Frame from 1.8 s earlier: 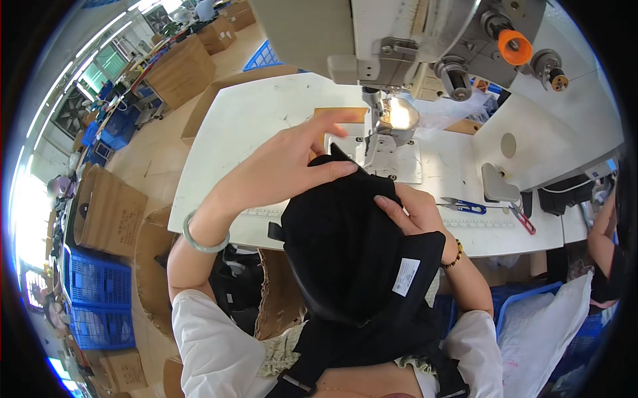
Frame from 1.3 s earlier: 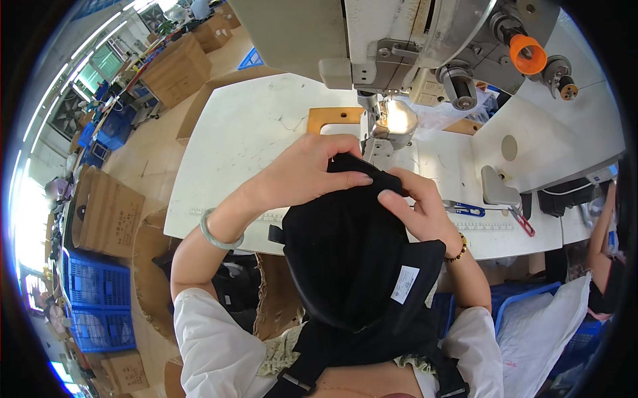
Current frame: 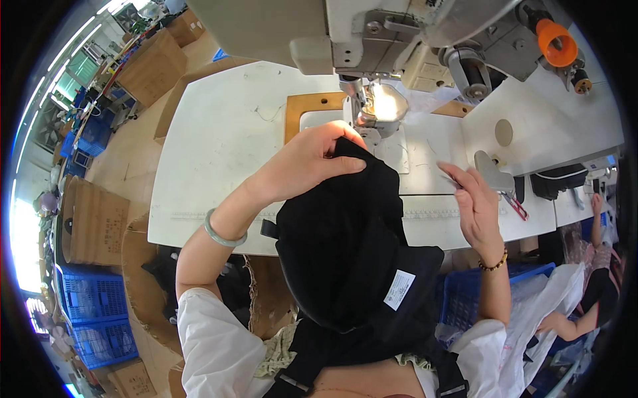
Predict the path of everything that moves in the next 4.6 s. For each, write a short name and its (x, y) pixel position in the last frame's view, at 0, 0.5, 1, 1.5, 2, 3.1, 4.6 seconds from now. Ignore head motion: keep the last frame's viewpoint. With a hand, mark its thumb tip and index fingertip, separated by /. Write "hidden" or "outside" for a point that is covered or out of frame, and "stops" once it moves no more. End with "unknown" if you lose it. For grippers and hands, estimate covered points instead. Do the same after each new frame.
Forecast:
black fabric pouch with white label: (344, 241) (351, 242) (352, 240) (353, 240) (352, 239) (354, 251) (357, 254)
blue thread snips: (456, 183) (407, 171) (417, 155) (423, 146) (418, 177) (349, 174) (359, 176)
left hand: (358, 166)/(360, 153) (367, 165)/(372, 153) (368, 160)/(372, 150) (367, 158)/(368, 150) (336, 186)/(335, 163) (331, 198)/(336, 180) (335, 201)/(344, 182)
right hand: (454, 190)/(454, 166) (421, 183)/(414, 154) (428, 174)/(420, 149) (428, 168)/(428, 145) (399, 188)/(415, 199) (381, 176)/(359, 159) (388, 181)/(371, 162)

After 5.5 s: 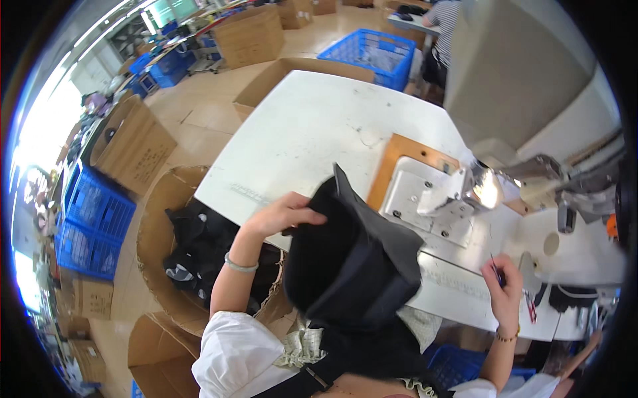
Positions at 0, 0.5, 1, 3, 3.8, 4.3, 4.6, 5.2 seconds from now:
black fabric pouch with white label: (349, 254) (323, 166) (337, 177) (368, 184) (267, 38) hidden hidden hidden
blue thread snips: (498, 274) (486, 268) (403, 263) (340, 153) (438, 268) (488, 272) hidden hidden
left hand: (321, 216)/(319, 220) (278, 167)/(278, 175) (303, 176)/(287, 157) (320, 168)/(317, 147) (253, 81)/(267, 82) (175, 217)/(181, 214) (209, 280)/(211, 291) (216, 276)/(212, 275)
right hand: (482, 270)/(487, 269) (478, 265)/(478, 267) (413, 269)/(415, 245) (336, 168)/(344, 148) (427, 277)/(437, 262) (487, 267)/(500, 253) (476, 222)/(493, 201) (476, 209)/(490, 192)

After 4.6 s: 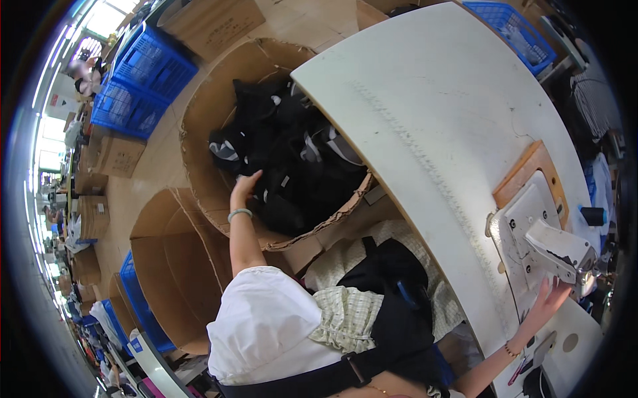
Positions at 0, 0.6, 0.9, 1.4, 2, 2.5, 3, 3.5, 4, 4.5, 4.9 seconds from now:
black fabric pouch with white label: (279, 199) (277, 195) (223, 120) (506, 160) (503, 182) (501, 158) (514, 152) (556, 141) (572, 139) (560, 160) (562, 158)
left hand: (254, 173)/(251, 184) (266, 173)/(260, 170) (201, 120)/(195, 114) (509, 107)/(495, 88) (536, 170)/(535, 143) (457, 152)/(436, 181) (478, 185)/(468, 195) (486, 167)/(487, 187) (520, 125)/(525, 164) (517, 135)/(511, 155) (532, 143)/(521, 180)
right hand: (549, 278)/(567, 271) (556, 268)/(570, 261) (540, 285)/(540, 284) (501, 234)/(506, 206) (485, 239)/(489, 224) (490, 239)/(496, 225) (483, 239)/(498, 220) (561, 159)/(545, 153) (572, 178)/(569, 186) (564, 205)/(550, 220) (549, 218)/(542, 227)

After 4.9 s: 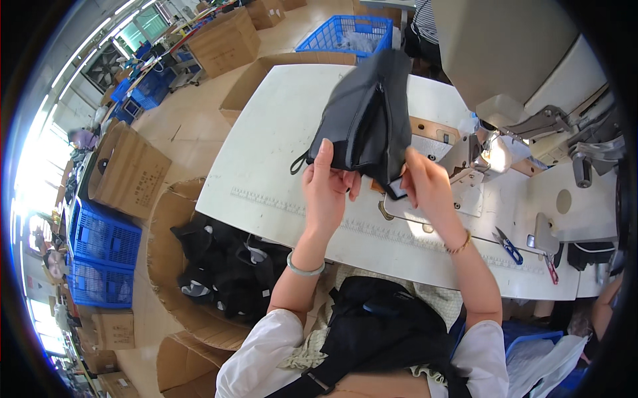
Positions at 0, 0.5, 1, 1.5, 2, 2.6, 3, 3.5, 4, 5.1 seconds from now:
black fabric pouch with white label: (367, 117) (340, 194) (344, 243) (346, 248) (348, 249) (350, 249) (347, 252) (349, 255) (354, 261) (348, 104)
left hand: (322, 141)/(341, 169) (305, 139)/(303, 145) (318, 183)/(322, 164) (346, 172)/(342, 170) (339, 173)/(339, 169) (341, 171)/(340, 166) (347, 176)/(344, 173) (346, 178)/(341, 171) (355, 200)/(342, 181) (354, 155)/(371, 162)
right hand: (403, 162)/(411, 172) (361, 154)/(384, 100) (383, 175)/(379, 168) (386, 191)/(382, 169) (393, 188)/(385, 140) (393, 189)/(384, 155) (389, 188)/(382, 161) (387, 185)/(390, 171) (394, 190)/(388, 178) (391, 140)/(396, 126)

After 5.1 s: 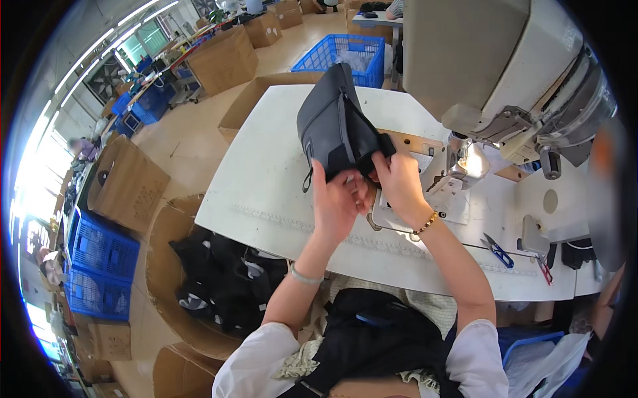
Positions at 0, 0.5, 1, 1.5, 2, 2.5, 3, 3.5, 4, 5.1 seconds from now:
black fabric pouch with white label: (337, 124) (352, 100) (376, 113) (403, 130) (407, 139) (415, 152) (420, 162) (419, 166) stops
left hand: (341, 170)/(358, 177) (400, 105)/(404, 101) (425, 100)/(434, 101) (424, 118)/(437, 116) (431, 127)/(436, 148) (431, 147)/(437, 144) (430, 171)/(427, 154) (419, 181)/(421, 153) (426, 169)/(427, 163) (428, 169)/(429, 155)
right hand: (377, 156)/(382, 143) (489, 172)/(476, 173) (497, 126)/(466, 120) (484, 138)/(480, 141) (486, 154)/(482, 151) (485, 159)/(488, 176) (484, 173)/(489, 188) (484, 177)/(487, 193) (482, 182)/(491, 197) (485, 180)/(485, 181)

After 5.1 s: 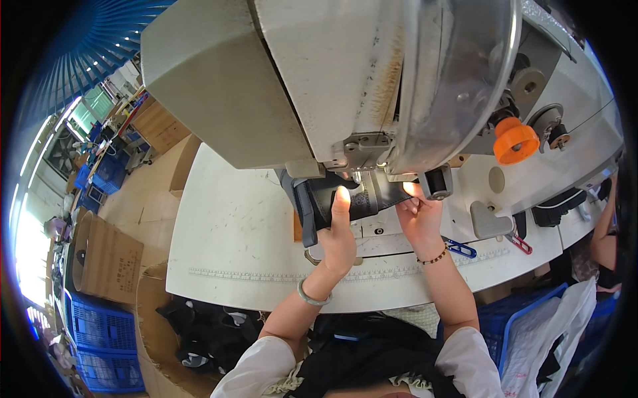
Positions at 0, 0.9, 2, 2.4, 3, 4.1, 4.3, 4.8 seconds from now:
black fabric pouch with white label: (334, 197) (330, 191) (311, 189) (309, 188) (308, 187) (324, 173) stops
left hand: (342, 197)/(339, 182) (341, 202)/(341, 186) (331, 173)/(339, 184) (330, 170)/(338, 180) (327, 167)/(339, 177) (283, 134)/(294, 125) (271, 145)/(286, 133) (302, 138)/(319, 152)
right hand: (411, 185)/(412, 184) (410, 176)/(407, 173) (406, 162)/(412, 172) (404, 162)/(406, 168) (402, 161)/(403, 163) (380, 144)/(380, 132) (374, 131)/(373, 118) (372, 141)/(368, 125)

